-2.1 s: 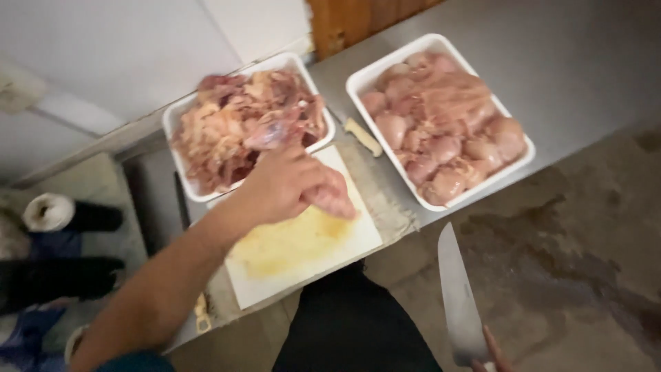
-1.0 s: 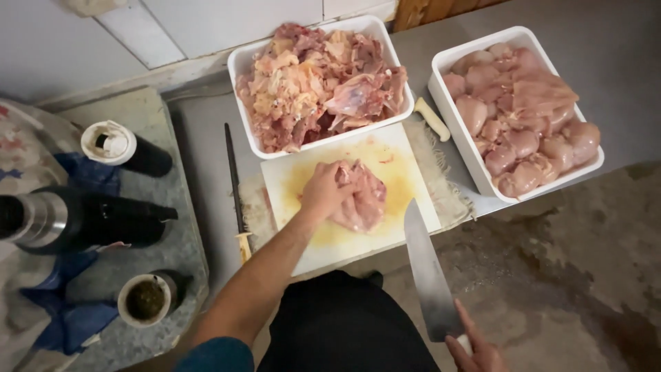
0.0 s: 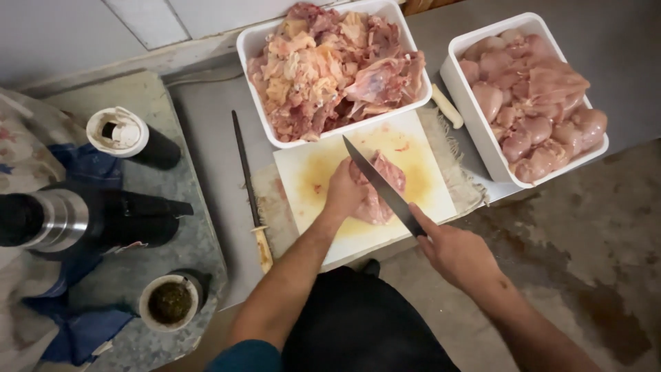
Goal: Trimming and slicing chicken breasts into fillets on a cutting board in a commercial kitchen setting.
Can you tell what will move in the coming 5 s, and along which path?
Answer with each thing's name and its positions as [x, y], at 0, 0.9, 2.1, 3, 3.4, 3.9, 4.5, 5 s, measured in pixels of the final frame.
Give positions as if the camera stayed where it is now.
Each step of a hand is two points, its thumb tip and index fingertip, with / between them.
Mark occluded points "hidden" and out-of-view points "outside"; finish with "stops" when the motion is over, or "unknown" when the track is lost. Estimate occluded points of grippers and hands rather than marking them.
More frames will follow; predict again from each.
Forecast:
large white-handled chef's knife: [386, 191] [398, 195] [380, 194] [426, 292] [429, 283] [427, 262] [450, 261] [464, 255]
raw chicken breast: [378, 189] [380, 192] [372, 193] [375, 202] [370, 199] [369, 192] [414, 174] [432, 176]
raw chicken breast half: hidden hidden hidden [393, 193] [415, 162] [329, 155] stops
left hand: [363, 189]/[352, 158] [373, 189]/[363, 166] [367, 185]/[357, 163] [408, 179]/[396, 172] [423, 157]/[423, 147] [349, 179]/[344, 170] [408, 172]/[407, 161] [440, 193]/[431, 181]
right hand: [424, 243]/[414, 206] [442, 248]/[424, 209] [402, 246]/[397, 210] [455, 355]/[452, 314] [459, 347]/[457, 312] [461, 322]/[459, 284] [477, 323]/[481, 284] [486, 316]/[494, 279]

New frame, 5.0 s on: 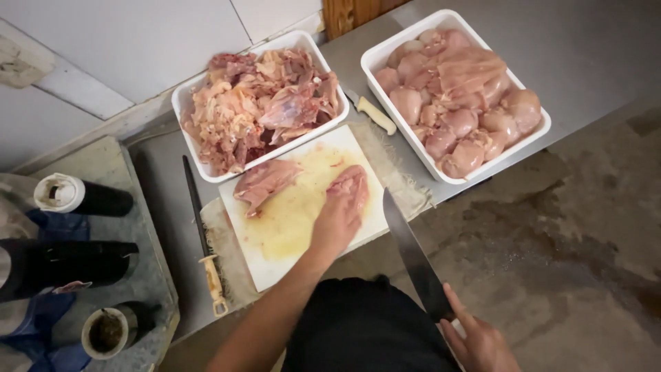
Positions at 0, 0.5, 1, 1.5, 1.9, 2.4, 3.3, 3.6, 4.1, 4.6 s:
large white-handled chef's knife: [417, 263] [417, 262] [409, 264] [366, 217] [354, 243] [363, 252] [351, 231] [352, 248] [363, 274] [370, 256]
left hand: [362, 205]/[357, 193] [360, 181]/[364, 180] [352, 185]/[348, 179] [340, 199]/[345, 181] [334, 195]/[338, 182] [332, 185]/[334, 178] [371, 215]/[351, 179] [369, 213]/[349, 177] [359, 203]/[350, 177] [318, 191]/[321, 199]
right hand: [445, 328]/[450, 286] [444, 325]/[449, 284] [433, 325]/[438, 285] [376, 264]/[384, 230] [364, 293]/[373, 255] [369, 309]/[382, 271] [346, 258]/[362, 227] [355, 272]/[366, 240] [379, 318]/[382, 279] [380, 313]/[394, 278]

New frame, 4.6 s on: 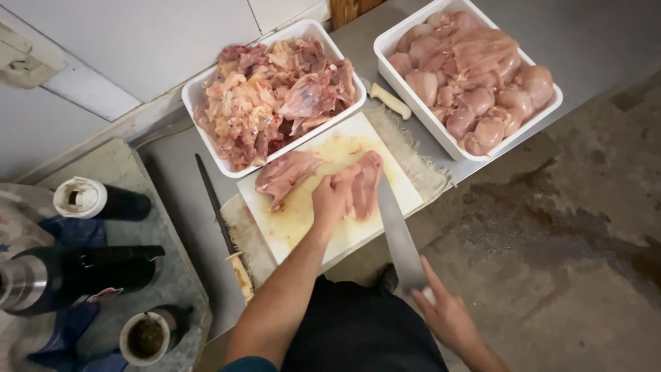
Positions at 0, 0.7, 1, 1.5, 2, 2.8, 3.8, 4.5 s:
large white-handled chef's knife: [399, 240] [354, 196] [359, 218] [385, 255] [436, 240] [486, 245] [397, 157] [387, 182]
raw chicken breast: [365, 184] [368, 179] [368, 179] [368, 179] [368, 183] [357, 200] [373, 192] [373, 192]
small tapered chicken piece: [344, 184] [333, 188] [332, 189] [302, 207] [319, 207] stops
left hand: [339, 180]/[341, 188] [332, 186]/[328, 192] [327, 184]/[328, 191] [309, 203]/[301, 208] [365, 188]/[370, 164] [375, 186]/[380, 188] [403, 211]/[389, 176] [406, 210]/[391, 174]
right hand: [416, 294]/[424, 259] [358, 242]/[368, 211] [364, 274]/[374, 241] [405, 312]/[413, 273] [456, 302]/[465, 265] [485, 306]/[486, 299] [403, 192]/[416, 193] [391, 218]/[405, 222]

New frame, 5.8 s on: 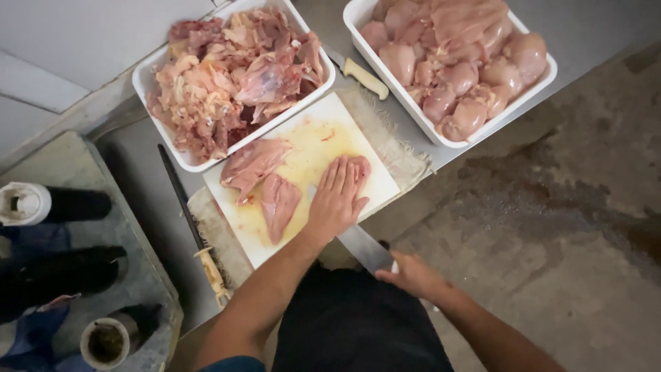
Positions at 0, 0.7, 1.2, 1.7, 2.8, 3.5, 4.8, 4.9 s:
large white-handled chef's knife: [364, 246] [366, 232] [368, 270] [386, 251] [376, 148] [370, 203] [356, 197] [354, 200]
thin chicken fillet slice: hidden [302, 192] [295, 188] [310, 138] stops
left hand: [372, 199]/[353, 165] [285, 176]/[291, 183] [281, 169]/[288, 173] [327, 130]/[325, 132] [381, 199]/[363, 164] [383, 197]/[362, 160] [313, 167]/[312, 160] [314, 167]/[313, 162]
right hand: [374, 275]/[391, 255] [384, 279]/[390, 264] [392, 317]/[404, 312] [403, 308]/[415, 303] [373, 189]/[389, 189] [366, 232]/[382, 224] [363, 241]/[376, 240] [361, 242]/[376, 243]

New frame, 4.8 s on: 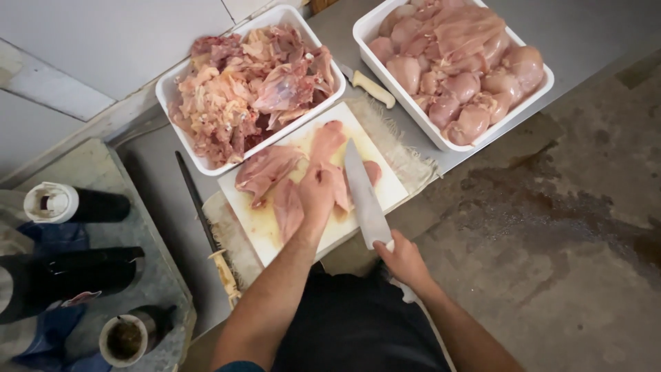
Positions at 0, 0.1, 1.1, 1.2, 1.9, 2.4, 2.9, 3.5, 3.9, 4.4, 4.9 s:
large white-handled chef's knife: [368, 202] [365, 205] [390, 271] [393, 271] [423, 260] [411, 212] [383, 172] [379, 186] [375, 196] [374, 223] [382, 252]
thin chicken fillet slice: [338, 188] [337, 188] [321, 189] [323, 180] [320, 154] stops
left hand: [326, 172]/[324, 167] [327, 172]/[326, 168] [314, 175]/[315, 186] [312, 163]/[315, 179] [372, 180]/[382, 180] [363, 175]/[357, 177] [371, 193]/[351, 171] [380, 200]/[350, 170] [381, 203]/[349, 171] [381, 206]/[348, 172] [367, 196]/[346, 170]
right hand: [375, 244]/[387, 244] [373, 246]/[387, 247] [409, 320]/[423, 300] [412, 326]/[427, 312] [431, 316]/[446, 323] [414, 262]/[419, 264] [391, 205]/[402, 213] [384, 223]/[393, 231] [376, 237]/[387, 245] [367, 261]/[385, 269] [395, 287]/[402, 285]

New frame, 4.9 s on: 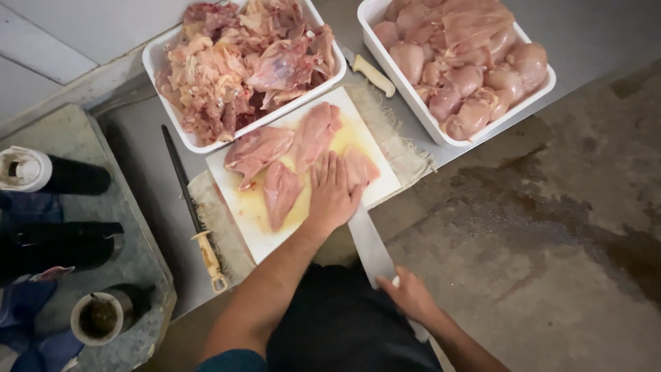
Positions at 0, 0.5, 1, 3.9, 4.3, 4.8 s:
large white-handled chef's knife: [370, 243] [380, 220] [369, 226] [478, 241] [451, 232] [451, 243]
small tapered chicken piece: [281, 192] [281, 192] [281, 192] [281, 192] [285, 191] [320, 174]
left hand: [359, 186]/[339, 159] [325, 172]/[325, 182] [325, 177]/[324, 184] [343, 118]/[344, 119] [273, 179]/[269, 188] [329, 168]/[311, 184]
right hand: [380, 279]/[388, 277] [391, 263]/[392, 263] [382, 265]/[386, 263] [482, 290]/[488, 286] [472, 278]/[476, 274] [463, 287]/[474, 289]

